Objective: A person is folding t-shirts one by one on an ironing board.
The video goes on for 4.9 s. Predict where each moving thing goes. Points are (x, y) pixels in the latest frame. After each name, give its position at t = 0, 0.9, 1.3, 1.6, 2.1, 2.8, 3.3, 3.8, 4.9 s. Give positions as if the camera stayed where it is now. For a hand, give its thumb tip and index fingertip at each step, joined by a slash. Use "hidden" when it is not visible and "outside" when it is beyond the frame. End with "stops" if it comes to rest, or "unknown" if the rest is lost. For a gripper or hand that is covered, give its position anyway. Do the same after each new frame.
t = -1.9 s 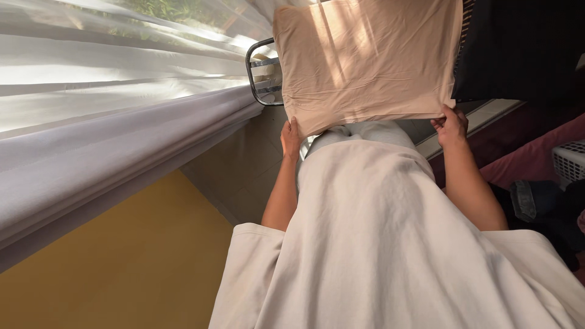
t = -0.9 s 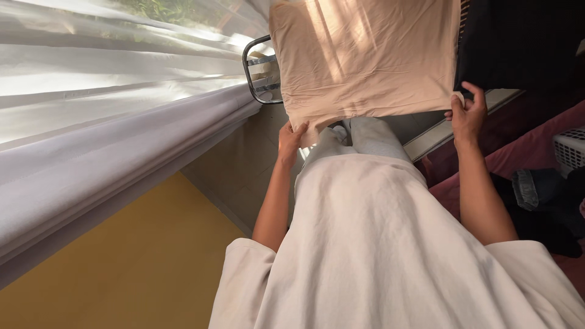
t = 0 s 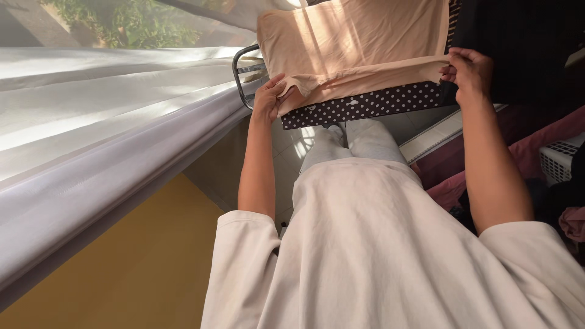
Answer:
peach printed t-shirt: (356, 48) (357, 43) (353, 39) (357, 43) (357, 41) (358, 46) (355, 50) (353, 53) (354, 66)
left hand: (285, 84)/(285, 76) (285, 49)/(284, 43) (269, 50)/(276, 49) (269, 50)/(274, 48) (268, 40)/(273, 41) (277, 94)/(278, 100) (279, 96)/(276, 109) (275, 104)/(270, 111) (280, 127)/(278, 128)
right hand: (451, 53)/(448, 50) (422, 49)/(442, 31) (346, 65)/(343, 58) (311, 89)/(307, 86) (319, 61)/(310, 47) (404, 84)/(405, 78) (429, 70)/(434, 79) (435, 83)/(432, 89) (434, 106)/(436, 108)

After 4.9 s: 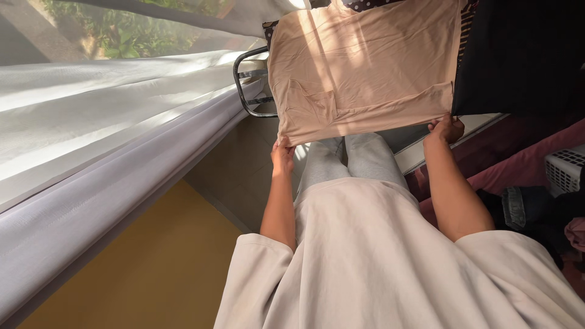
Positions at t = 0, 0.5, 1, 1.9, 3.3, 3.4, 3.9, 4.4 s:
peach printed t-shirt: (364, 71) (366, 69) (363, 71) (365, 73) (366, 88) (366, 90) (362, 91) (359, 96)
left hand: (285, 135)/(282, 135) (283, 129)/(268, 124) (282, 79)/(282, 70) (284, 29)/(274, 21) (285, 99)/(288, 86) (285, 101)/(288, 90) (295, 105)/(288, 93) (290, 86)/(285, 82)
right hand: (449, 115)/(451, 117) (435, 118)/(436, 117) (418, 55)/(417, 51) (439, 4)/outside (458, 58)/(453, 65) (455, 65)/(451, 69) (437, 80)/(439, 76) (353, 75)/(353, 72)

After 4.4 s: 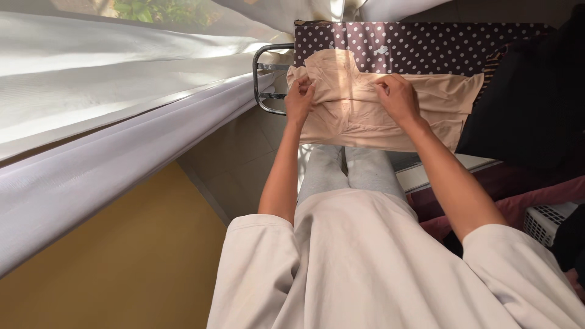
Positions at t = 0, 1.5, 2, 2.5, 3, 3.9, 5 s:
peach printed t-shirt: (377, 110) (378, 107) (382, 102) (394, 107) (406, 113) (409, 111) (365, 111)
left hand: (314, 84)/(308, 79) (309, 134)/(310, 132) (308, 127)/(309, 122) (356, 102)/(356, 95) (459, 81)/(464, 78) (468, 87)/(475, 85) (381, 89)/(372, 76)
right hand: (378, 88)/(378, 85) (350, 137)/(347, 134) (352, 145)/(349, 134) (409, 145)/(411, 142) (464, 157)/(486, 156) (467, 150)/(468, 164) (361, 145)/(369, 122)

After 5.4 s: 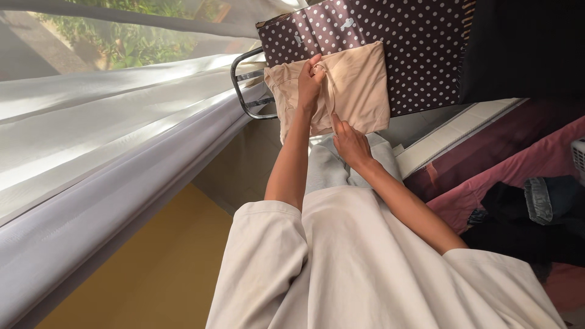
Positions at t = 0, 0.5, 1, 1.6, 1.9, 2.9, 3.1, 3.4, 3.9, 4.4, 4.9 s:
peach printed t-shirt: (335, 91) (329, 91) (328, 89) (329, 92) (329, 92) (329, 92) (327, 93) (342, 89) (367, 70) stops
left hand: (321, 72)/(321, 53) (312, 67)/(316, 47) (311, 53)/(314, 54) (317, 59)/(315, 61) (319, 56)/(316, 60) (377, 49)/(380, 35) (383, 53)/(376, 33) (391, 48)/(384, 45) (434, 20)/(431, 14) (414, 55)/(415, 28) (404, 62)/(385, 35)
right hand: (334, 138)/(333, 113) (334, 135)/(325, 118) (337, 136)/(327, 120) (381, 48)/(382, 27) (379, 42)/(384, 42) (387, 115)/(395, 110) (388, 116)/(394, 113) (397, 112)/(401, 112) (437, 92)/(443, 78) (432, 56)/(435, 35) (405, 46)/(411, 17)

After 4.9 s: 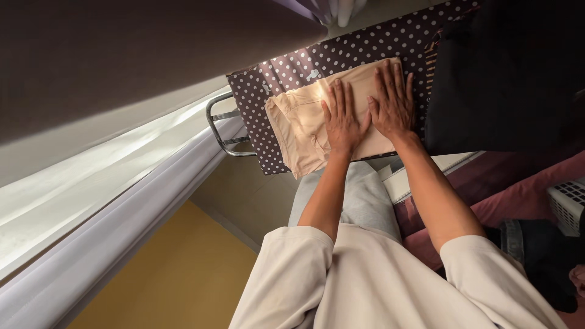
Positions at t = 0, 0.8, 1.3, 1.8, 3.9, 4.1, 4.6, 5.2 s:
peach printed t-shirt: (331, 117) (331, 117) (346, 118) (340, 121) outside outside (529, 93) (511, 88)
left hand: (371, 110)/(350, 84) (355, 112)/(331, 87) (383, 86)/(385, 59) (374, 95)/(378, 77) (574, 36)/outside (518, 105)/(541, 97) (464, 159)/(469, 160) (432, 164)/(449, 149)
right hand: (369, 97)/(373, 70) (385, 110)/(402, 86) (396, 134)/(417, 122) (391, 135)/(399, 137) outside outside (567, 168)/(550, 159) (529, 165)/(539, 156)

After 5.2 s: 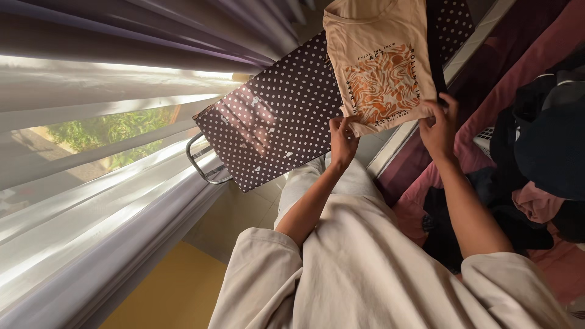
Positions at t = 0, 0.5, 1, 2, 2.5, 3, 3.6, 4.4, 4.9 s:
left hand: (355, 136)/(359, 119) (347, 104)/(348, 112) (365, 102)/(371, 100) (359, 85)/(344, 101) (360, 96)/(348, 97) (364, 118)/(354, 123) (384, 63)/(394, 35) (381, 50)/(387, 17) (428, 27)/outside
right hand: (423, 113)/(421, 103) (440, 76)/(437, 84) (438, 73)/(427, 78) (438, 67)/(450, 86) (433, 71)/(443, 85) (431, 95)/(433, 89) (389, 57)/(400, 35) (386, 59)/(409, 37) (392, 100)/(424, 93)

